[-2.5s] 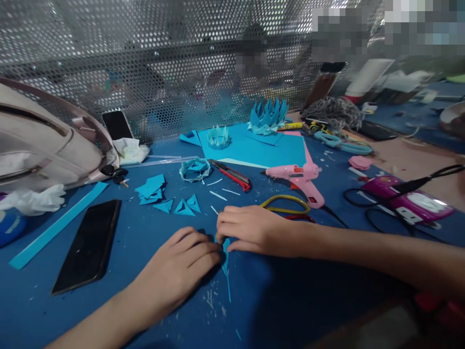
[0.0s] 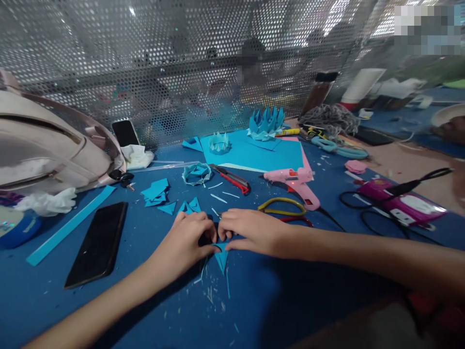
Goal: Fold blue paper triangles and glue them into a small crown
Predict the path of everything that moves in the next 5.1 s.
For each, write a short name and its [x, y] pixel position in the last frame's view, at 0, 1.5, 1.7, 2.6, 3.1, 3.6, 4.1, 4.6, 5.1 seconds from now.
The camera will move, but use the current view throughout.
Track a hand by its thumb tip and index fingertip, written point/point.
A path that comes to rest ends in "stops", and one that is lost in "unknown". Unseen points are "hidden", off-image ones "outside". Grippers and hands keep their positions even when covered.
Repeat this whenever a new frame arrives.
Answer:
folded blue paper triangle: [221, 255] [205, 237] [205, 229] [210, 235] [209, 234] [210, 234] [209, 232] [209, 195] [206, 199]
left hand: [218, 249]/[215, 242] [209, 239]/[200, 247] [208, 231]/[206, 248] [204, 215]/[197, 246] [202, 210]/[197, 243] [203, 209]/[197, 242] [201, 210]/[196, 240] [208, 182]/[200, 197] [157, 192]/[162, 184]
right hand: [226, 250]/[224, 242] [203, 252]/[220, 254] [202, 246]/[217, 252] [214, 235]/[232, 254] [214, 221]/[234, 243] [211, 230]/[236, 242] [212, 223]/[233, 244] [227, 221]/[241, 257] [220, 228]/[236, 261]

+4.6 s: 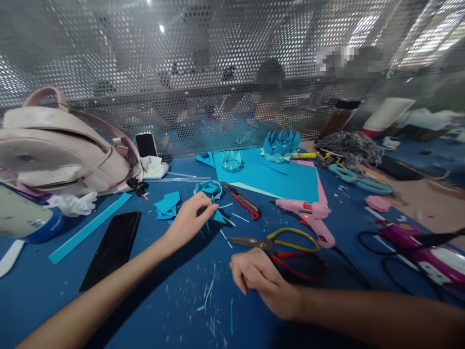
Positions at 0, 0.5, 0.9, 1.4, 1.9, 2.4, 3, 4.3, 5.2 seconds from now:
small blue paper square: [171, 199] [169, 201] [171, 197] [171, 196] [170, 190] [213, 270] [219, 286] [215, 291] [220, 299]
left hand: [219, 207]/[209, 221] [169, 208]/[174, 200] [170, 210]/[170, 202] [168, 205]/[169, 195] [176, 191]/[175, 184] [206, 275]/[214, 256] [199, 286]/[214, 280] [194, 301]/[209, 296] [198, 290]/[217, 286]
right hand: [236, 258]/[247, 295] [229, 263]/[242, 299] [228, 267]/[240, 303] [228, 267]/[240, 301] [229, 265]/[239, 298] [220, 268]/[217, 255] [225, 277]/[218, 281] [223, 289]/[219, 285] [220, 274]/[220, 272]

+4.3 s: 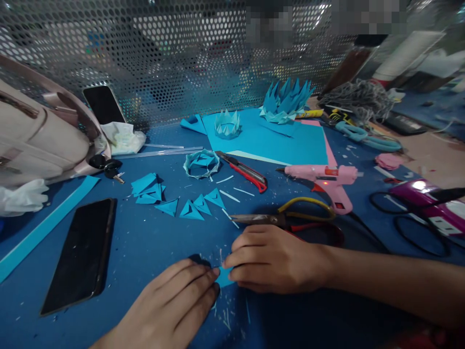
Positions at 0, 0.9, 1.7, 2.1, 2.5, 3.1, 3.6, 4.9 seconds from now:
small blue paper square: [224, 277] [232, 289] [222, 279] [220, 286] [219, 286] [220, 284] [219, 281] [215, 286]
left hand: [205, 308]/[220, 290] [208, 293]/[229, 279] [206, 267]/[216, 259] [200, 273]/[215, 273] [205, 275]/[213, 275] [202, 280]/[208, 277] [209, 333]/[226, 310] [198, 344]/[220, 319]
right hand: [238, 283]/[231, 278] [232, 265]/[230, 262] [231, 271]/[237, 267] [235, 278]/[218, 279] [235, 283]/[220, 279] [236, 282]/[220, 281] [238, 289]/[220, 279] [218, 291]/[226, 270]

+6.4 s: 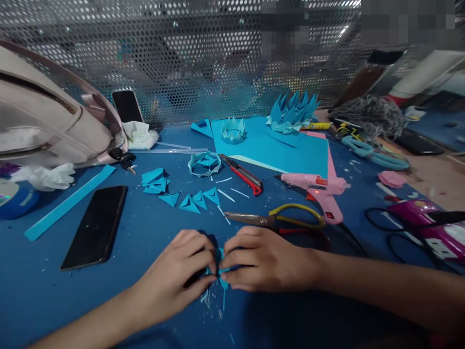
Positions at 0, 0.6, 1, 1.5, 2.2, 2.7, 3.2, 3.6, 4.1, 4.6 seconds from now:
small blue paper square: [219, 269] [223, 264] [223, 264] [222, 265] [216, 261] [215, 260] [214, 259] [215, 262] stops
left hand: [214, 270]/[215, 276] [213, 265]/[215, 272] [214, 263]/[214, 270] [218, 258]/[213, 265] [209, 294]/[217, 280] [196, 313]/[219, 287] [201, 313]/[218, 283] [214, 333]/[221, 285] outside/[226, 286] [217, 344]/[224, 287]
right hand: [230, 286]/[223, 279] [236, 302]/[230, 290] [235, 302]/[222, 290] [234, 301]/[220, 289] [236, 300]/[224, 289] [235, 297]/[224, 288] [235, 296]/[222, 288] [230, 268]/[218, 258] [228, 261]/[214, 268] [225, 259]/[219, 271]

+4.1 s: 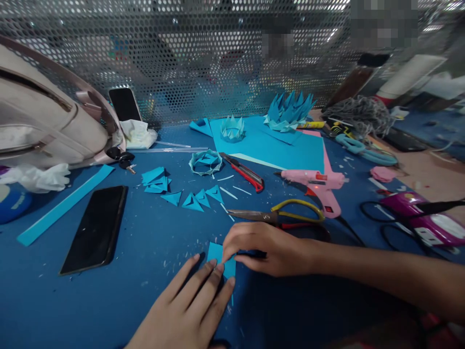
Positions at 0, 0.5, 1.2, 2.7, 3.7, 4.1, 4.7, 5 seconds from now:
left hand: [235, 346]/[234, 281] [229, 339]/[232, 283] [229, 340]/[232, 284] [231, 331]/[235, 279] [229, 332]/[233, 285] [229, 336]/[231, 284] [226, 324]/[233, 295] [208, 346]/[227, 302]
right hand: [237, 257]/[223, 264] [233, 255]/[227, 267] [220, 259]/[216, 258] [217, 258]/[210, 261] [236, 268]/[232, 269] stops

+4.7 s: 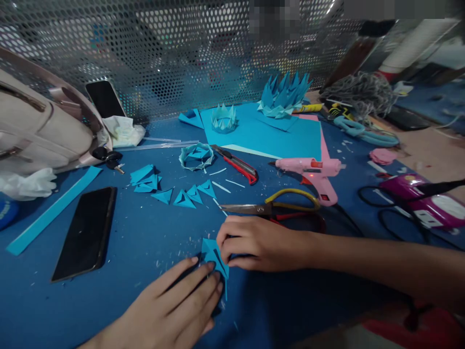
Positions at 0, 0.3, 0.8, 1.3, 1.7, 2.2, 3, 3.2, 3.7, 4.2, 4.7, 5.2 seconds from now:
left hand: [217, 320]/[225, 291] [201, 342]/[219, 298] outside/[221, 283] outside/[220, 282] [203, 346]/[221, 280] unknown
right hand: [226, 265]/[226, 266] [228, 266]/[226, 265] [228, 268]/[224, 266] [227, 268]/[223, 262] [227, 268]/[222, 261] [227, 267]/[221, 262] [227, 268]/[224, 268] [227, 269]/[224, 268] [229, 273]/[223, 272] [232, 264]/[219, 278] [232, 275]/[220, 279] [239, 289]/[230, 286]

